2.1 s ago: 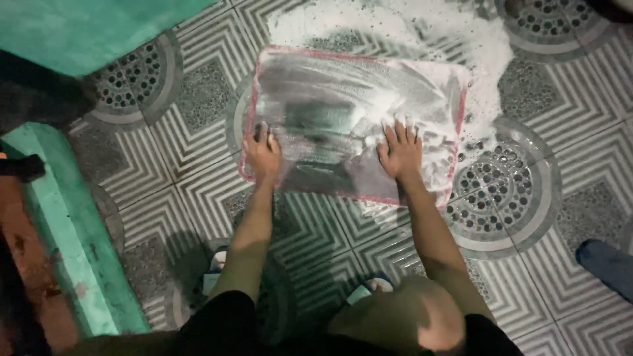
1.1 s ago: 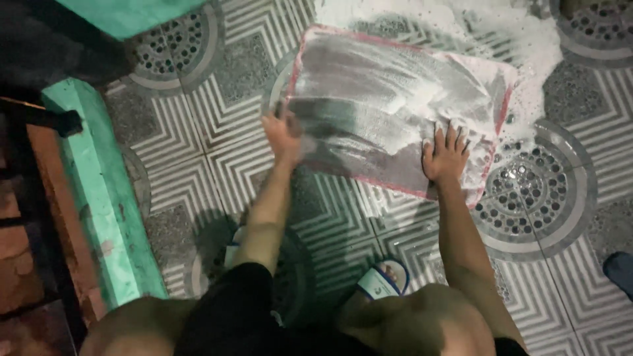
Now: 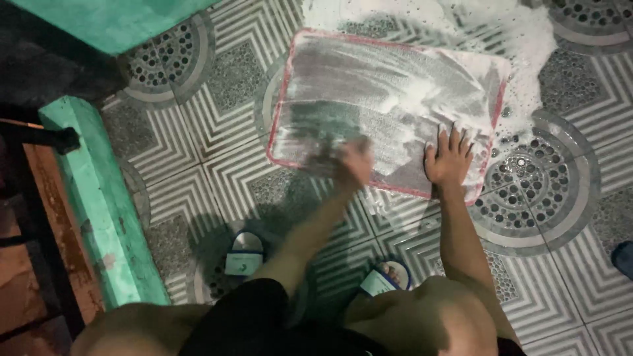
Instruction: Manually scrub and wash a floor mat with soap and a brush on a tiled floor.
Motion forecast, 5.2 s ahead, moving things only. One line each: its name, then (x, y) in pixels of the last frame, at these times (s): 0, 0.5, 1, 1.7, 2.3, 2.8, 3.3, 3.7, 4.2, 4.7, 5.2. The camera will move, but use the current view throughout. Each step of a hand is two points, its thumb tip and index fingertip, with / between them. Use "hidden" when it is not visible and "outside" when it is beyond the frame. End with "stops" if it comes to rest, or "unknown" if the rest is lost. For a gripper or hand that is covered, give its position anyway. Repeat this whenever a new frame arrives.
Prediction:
small dark scrub brush: (360, 151) (268, 136) (382, 149) (297, 129) (298, 118) (380, 120) (269, 105) (384, 117) (261, 101) (394, 105) (273, 72)
left hand: (367, 152)/(365, 137) (287, 137)/(278, 125) (386, 155)/(387, 140) (309, 128)/(302, 118) (310, 115)/(307, 117) (383, 121)/(383, 108) (283, 106)/(282, 92) (354, 123)/(371, 113) (278, 101)/(276, 86) (398, 115)/(403, 99) (286, 73)/(279, 59)
right hand: (430, 146)/(445, 126) (432, 146)/(446, 127) (433, 147)/(447, 127) (433, 150)/(449, 129) (434, 151)/(447, 131) (433, 150)/(449, 130) (428, 148)/(448, 129) (403, 114)/(412, 93) (405, 114)/(417, 94) (409, 119)/(422, 98) (420, 123)/(437, 100)

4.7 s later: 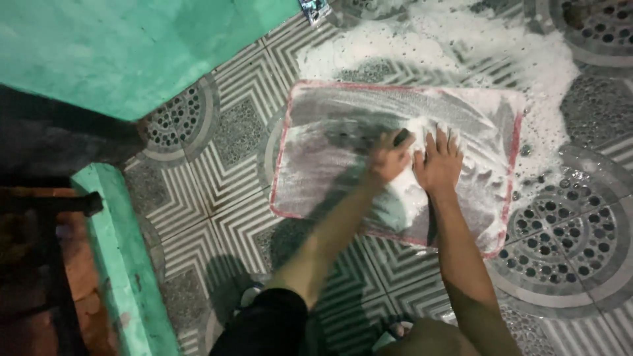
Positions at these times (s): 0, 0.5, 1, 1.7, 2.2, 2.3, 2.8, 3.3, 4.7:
small dark scrub brush: (400, 140) (282, 112) (355, 110) (397, 121) (273, 92) (287, 96) (373, 109) (304, 95) (337, 135)
left hand: (404, 150)/(407, 135) (294, 113)/(288, 100) (360, 109)/(359, 101) (402, 123)/(402, 108) (287, 95)/(281, 84) (300, 96)/(292, 89) (382, 120)/(383, 103) (321, 96)/(316, 90) (349, 141)/(348, 128)
right hand: (416, 153)/(428, 132) (428, 156)/(444, 133) (416, 145)/(434, 125) (416, 146)/(434, 126) (422, 139)/(442, 120) (421, 137)/(441, 120) (414, 137)/(428, 116) (409, 139)/(422, 117) (413, 153)/(424, 133)

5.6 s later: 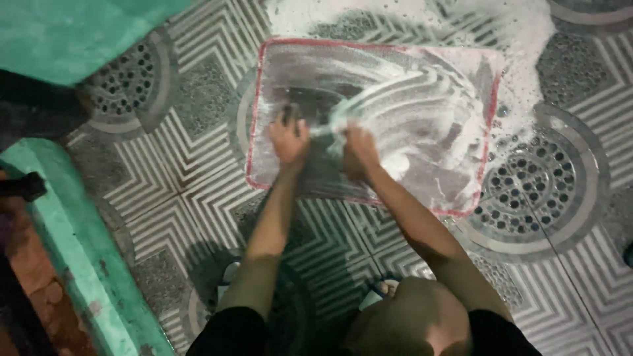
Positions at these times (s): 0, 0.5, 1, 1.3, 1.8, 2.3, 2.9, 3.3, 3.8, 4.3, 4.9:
small dark scrub brush: (290, 119) (273, 126) (275, 127) (276, 128) (274, 127) (283, 128) (283, 133) (284, 134) (285, 136) (293, 141) (296, 147)
left hand: (303, 123)/(296, 104) (285, 130)/(276, 114) (286, 132)/(278, 115) (286, 133)/(279, 116) (284, 133)/(277, 116) (292, 135)/(285, 118) (293, 137)/(287, 122) (293, 139)/(287, 123) (294, 141)/(287, 126) (299, 150)/(298, 131) (300, 156)/(299, 137)
right hand: (348, 143)/(351, 119) (359, 92)/(385, 68) (410, 99)/(427, 79) (333, 119)/(349, 96) (413, 80)/(434, 74) (333, 169)/(334, 149) (410, 141)/(420, 121) (420, 139)/(437, 119) (376, 181)/(386, 155) (395, 170)/(399, 164) (376, 181)/(390, 167)

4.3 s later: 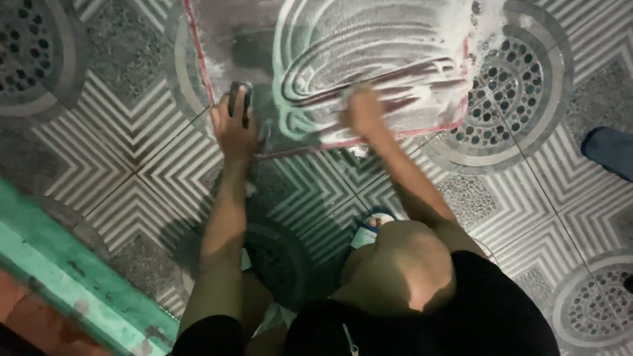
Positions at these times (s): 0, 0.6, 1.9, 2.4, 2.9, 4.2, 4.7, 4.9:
small dark scrub brush: (238, 101) (243, 107) (242, 101) (236, 99) (235, 98) (221, 106) (305, 100) (208, 127)
left hand: (248, 110)/(241, 88) (251, 117)/(245, 96) (250, 111)/(245, 92) (244, 107)/(238, 87) (245, 105)/(239, 85) (241, 103)/(220, 84) (311, 92)/(312, 88) (226, 119)/(214, 107)
right hand: (355, 109)/(359, 101) (338, 125)/(351, 108) (324, 96)/(338, 73) (345, 50)/(352, 42) (385, 31)/(402, 5) (390, 76)/(408, 48) (384, 67)/(403, 37) (385, 64)/(405, 34)

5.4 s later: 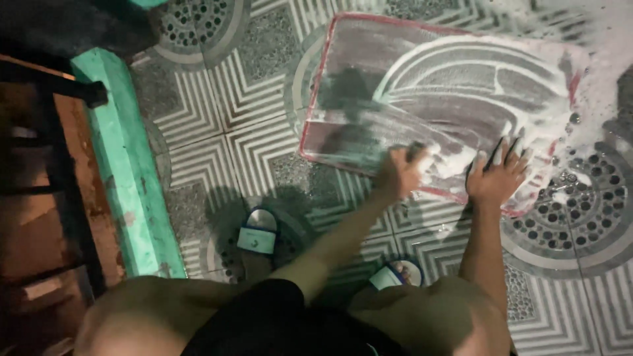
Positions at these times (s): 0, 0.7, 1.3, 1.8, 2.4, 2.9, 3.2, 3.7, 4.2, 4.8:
small dark scrub brush: (410, 156) (439, 146) (339, 117) (364, 114) (343, 137) (342, 105) (338, 103) (345, 105) (340, 101) (396, 31)
left hand: (415, 168)/(419, 149) (445, 144)/(437, 142) (354, 114)/(344, 105) (374, 124)/(376, 107) (342, 136)/(338, 124) (335, 134)/(327, 120) (340, 154)/(326, 143) (339, 152)/(320, 139) (336, 155)/(320, 136) (331, 83)/(327, 64)
right hand: (479, 155)/(508, 139) (485, 155)/(516, 141) (484, 155)/(516, 141) (488, 150)/(521, 134) (422, 151)/(439, 148) (338, 117)/(345, 109) (333, 115)/(335, 101) (352, 108)/(354, 96) (345, 71)/(355, 56) (376, 53)/(386, 42)

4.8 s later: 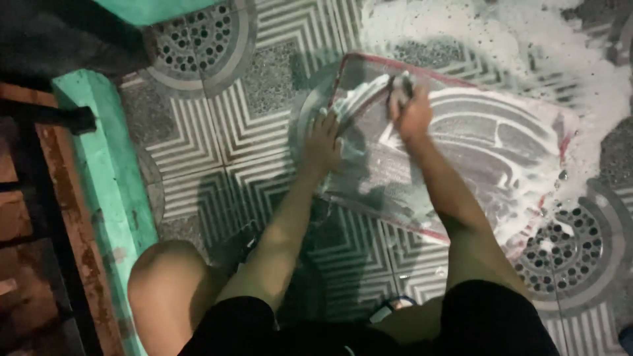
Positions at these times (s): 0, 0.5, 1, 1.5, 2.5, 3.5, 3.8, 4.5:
small dark scrub brush: (404, 90) (353, 109) (340, 91) (382, 52) (347, 110) (462, 114) (468, 124) (517, 129)
left hand: (338, 142)/(334, 120) (328, 139)/(322, 118) (327, 140)/(319, 117) (327, 143)/(319, 120) (324, 141)/(316, 117) (327, 137)/(320, 115) (329, 137)/(325, 115) (329, 136)/(325, 110)
right hand: (381, 108)/(392, 98) (360, 110)/(360, 103) (333, 91)/(336, 81) (363, 63)/(371, 56) (363, 102)/(363, 95) (455, 120)/(470, 112) (456, 124)/(464, 116) (497, 126)/(504, 126)

